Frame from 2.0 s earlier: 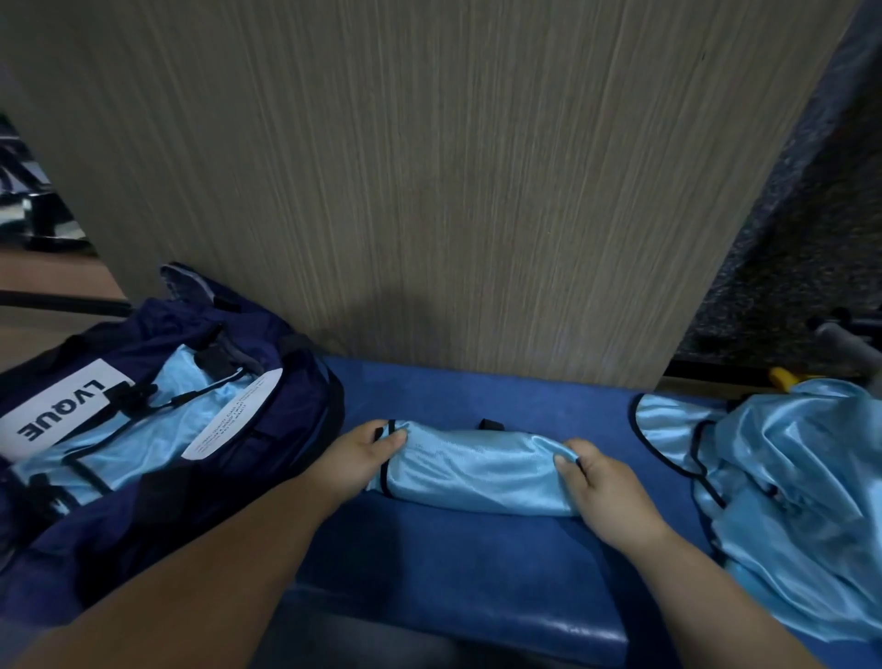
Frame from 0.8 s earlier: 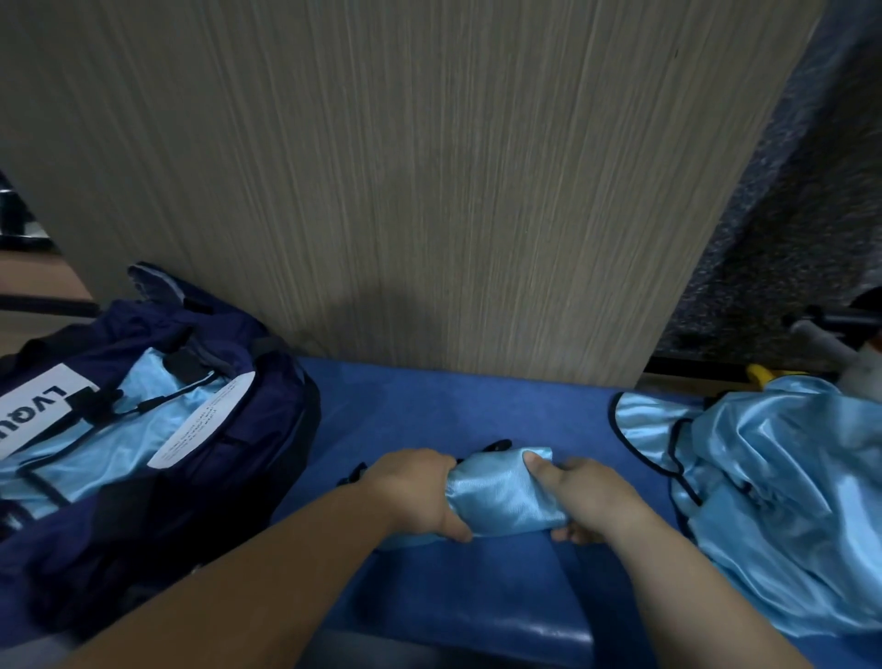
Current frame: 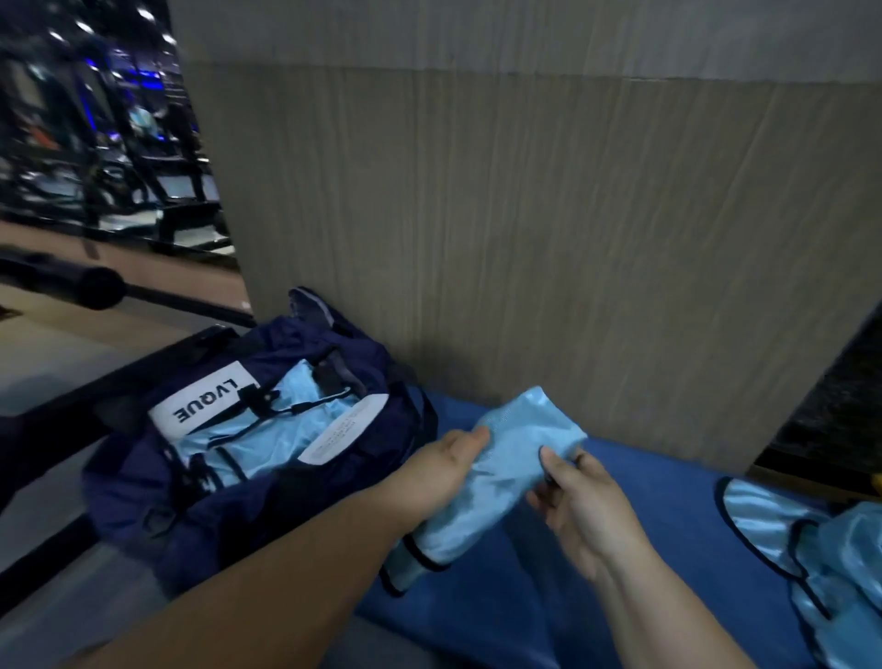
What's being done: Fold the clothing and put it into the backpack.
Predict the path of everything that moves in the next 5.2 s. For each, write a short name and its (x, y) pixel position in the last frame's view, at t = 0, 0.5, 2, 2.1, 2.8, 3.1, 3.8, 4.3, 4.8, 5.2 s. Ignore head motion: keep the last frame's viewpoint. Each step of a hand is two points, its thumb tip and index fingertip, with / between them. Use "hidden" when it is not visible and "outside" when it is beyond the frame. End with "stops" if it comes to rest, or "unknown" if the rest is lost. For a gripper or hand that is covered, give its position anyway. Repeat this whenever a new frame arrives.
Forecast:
light blue sports vest with black trim: (480, 486) (263, 394) (225, 405) (228, 407) (323, 411) stops
light blue sports vest with black trim: (852, 572) (852, 572) (852, 572) (852, 572) (852, 572) (852, 572) outside outside (800, 585) (763, 579)
left hand: (486, 420)/(490, 443) (279, 334)/(263, 373) (291, 409)/(325, 380) (293, 411)/(325, 381) (569, 495)/(553, 503) (694, 524)/(676, 526) outside (725, 498)/(740, 502) (580, 434)/(563, 441) (621, 576)/(595, 511)
right hand: (537, 448)/(533, 438) (338, 356)/(347, 364) (391, 402)/(393, 419) (392, 408)/(398, 413) (577, 525)/(575, 509) (736, 545)/(745, 510) outside (755, 549)/(757, 503) (752, 565)/(770, 523) (703, 592)/(705, 591)

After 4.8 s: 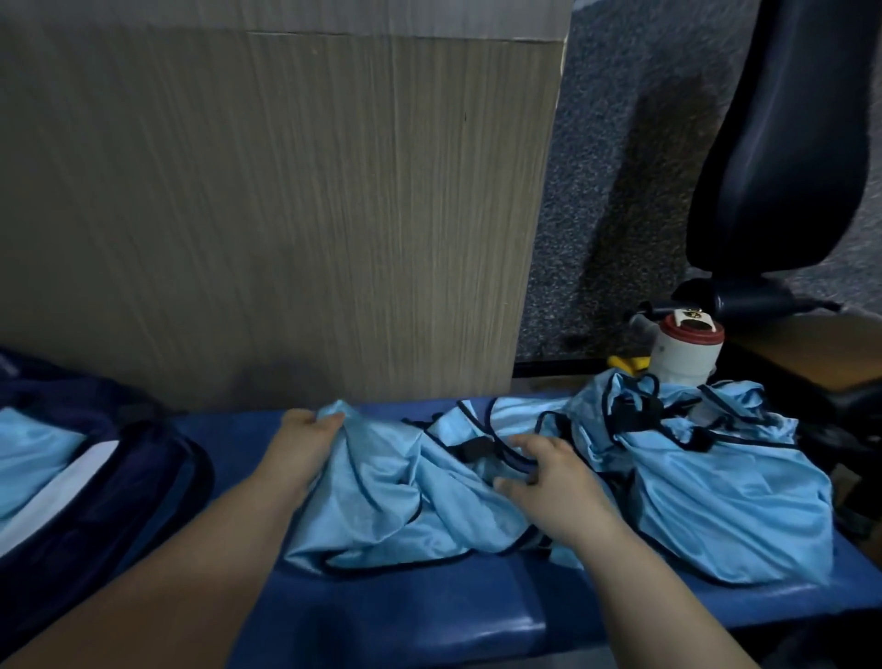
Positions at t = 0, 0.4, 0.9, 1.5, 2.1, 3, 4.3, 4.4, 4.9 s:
light blue sports vest with black trim: (413, 497) (404, 501) (426, 485) (419, 489) (411, 473) (410, 496) (394, 499) (394, 503) (396, 506)
left hand: (346, 411)/(335, 423) (395, 531)/(375, 479) (272, 413)/(284, 431) (356, 498)/(298, 442) (261, 433)/(263, 408) (317, 481)/(317, 490) (317, 410)/(306, 400) (331, 435)/(303, 419) (348, 496)/(341, 479)
right hand: (492, 473)/(506, 432) (465, 513)/(464, 511) (548, 409)/(541, 414) (455, 471)/(507, 413) (529, 416)/(510, 429) (499, 468)/(516, 425) (508, 419)/(515, 410) (496, 429)/(536, 399) (440, 630)/(421, 578)

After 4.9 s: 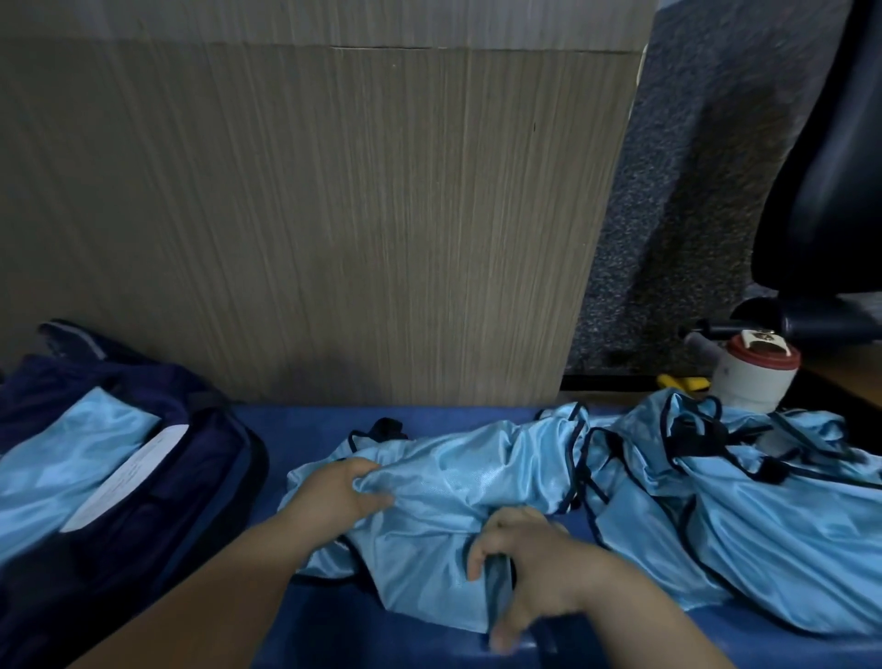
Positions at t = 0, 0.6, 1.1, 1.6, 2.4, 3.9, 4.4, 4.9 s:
light blue sports vest with black trim: (441, 510) (478, 503) (474, 506) (458, 502) (487, 510) (495, 517) stops
left hand: (399, 496)/(392, 478) (435, 494)/(415, 424) (413, 486)/(376, 489) (377, 425)/(382, 426) (371, 430)/(353, 381) (471, 477)/(471, 409) (465, 403)/(456, 429) (430, 394)/(422, 397)
right hand: (489, 641)/(471, 586) (597, 423)/(577, 417) (567, 466)/(625, 440) (547, 490)/(567, 510) (582, 430)/(590, 420) (521, 438)/(517, 451) (517, 446)/(514, 456) (561, 420)/(557, 400)

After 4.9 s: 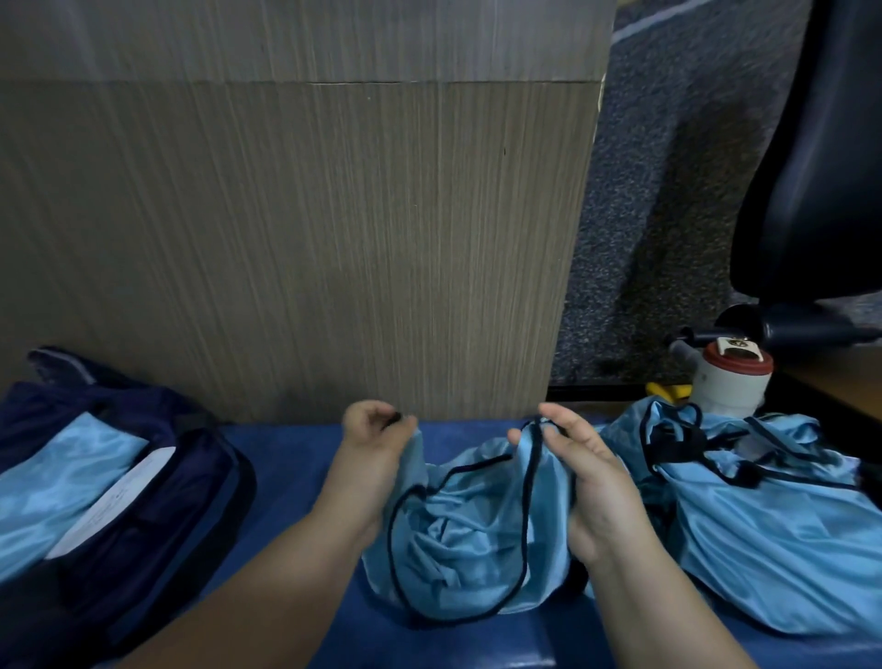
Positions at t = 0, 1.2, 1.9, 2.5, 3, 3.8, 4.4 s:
light blue sports vest with black trim: (469, 531) (480, 538) (469, 539) (356, 528) (122, 435) outside outside
left hand: (410, 409)/(402, 412) (447, 423)/(459, 442) (446, 445)/(448, 445) (132, 297)/(135, 247) outside outside outside
right hand: (536, 431)/(533, 412) (530, 450)/(506, 426) (493, 438)/(504, 435) (496, 149)/(484, 153) outside outside outside

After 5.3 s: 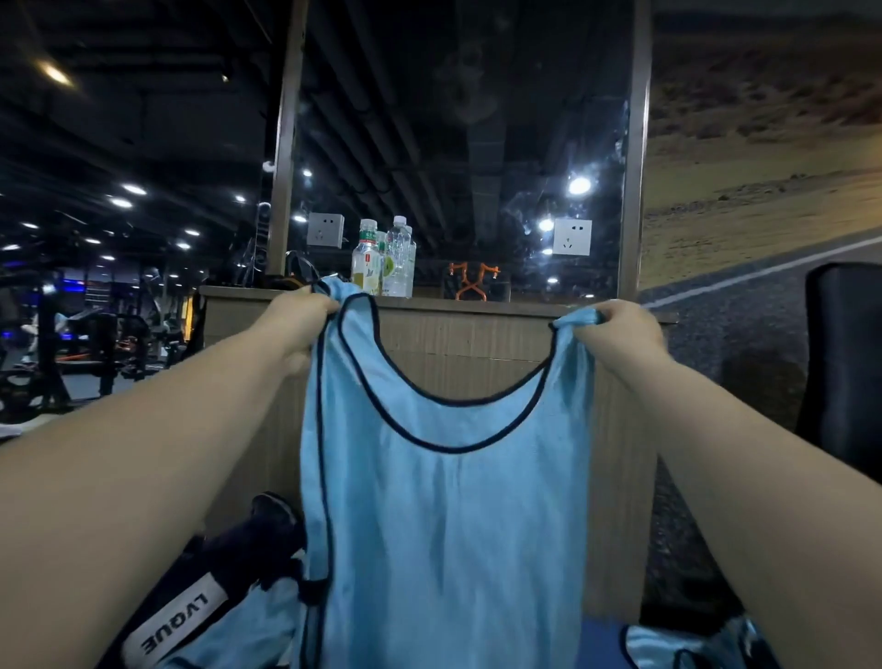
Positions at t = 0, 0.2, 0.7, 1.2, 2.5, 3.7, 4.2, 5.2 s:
light blue sports vest with black trim: (448, 545) (440, 549) (452, 559) (449, 559) (438, 548) (420, 559) (449, 577) (434, 618)
left hand: (338, 309)/(352, 302) (328, 298)/(334, 301) (321, 311)/(324, 315) (336, 305)/(331, 320) (436, 363)/(451, 357) (435, 422)/(432, 382) (438, 472)/(445, 471) (428, 534)/(441, 509)
right hand: (592, 330)/(573, 322) (595, 319)/(601, 321) (581, 343)/(585, 332) (576, 349)/(585, 352) (435, 350)/(431, 332) (439, 356)/(450, 357) (489, 355)/(483, 356) (460, 438)/(482, 435)

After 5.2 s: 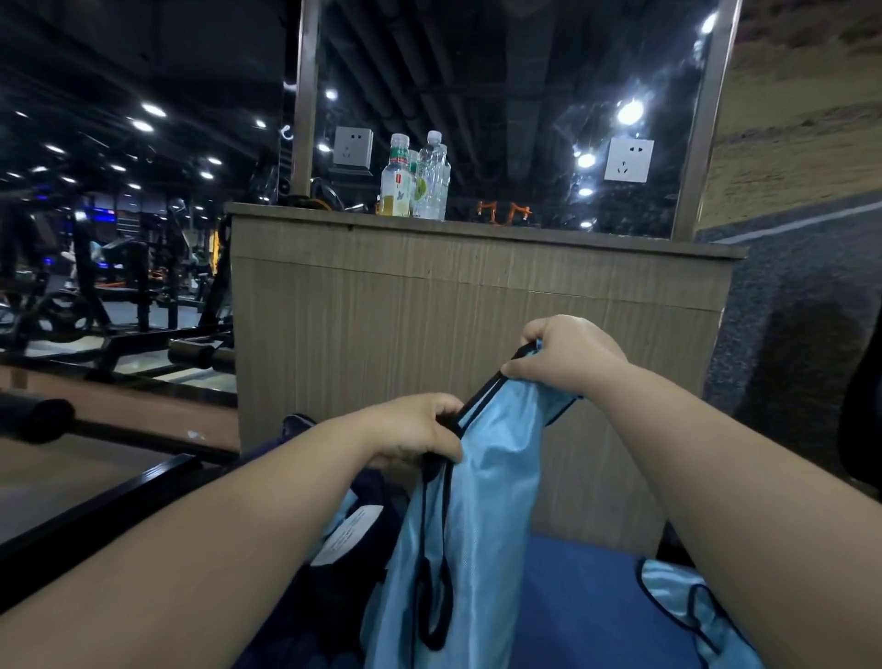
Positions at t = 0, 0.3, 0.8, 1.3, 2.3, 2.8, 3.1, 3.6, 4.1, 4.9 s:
light blue sports vest with black trim: (466, 538) (447, 554) (474, 558) (453, 555) (479, 588) (469, 614) (477, 617) (515, 631) (513, 615) (488, 616)
left hand: (462, 459)/(475, 437) (480, 447)/(475, 422) (473, 472)/(470, 423) (450, 482)/(462, 472) (375, 489)/(374, 496) (531, 596)/(540, 589) (579, 625)/(574, 597) (601, 655)/(574, 585) (595, 593)/(587, 598) (520, 585)/(519, 556)
right hand: (499, 367)/(523, 364) (472, 428)/(453, 377) (472, 456)/(492, 445) (495, 424)/(531, 430) (548, 546)/(575, 556) (618, 573)/(657, 572) (642, 616)/(659, 609) (716, 594)/(726, 598) (676, 549)/(677, 542) (597, 618)/(597, 594)

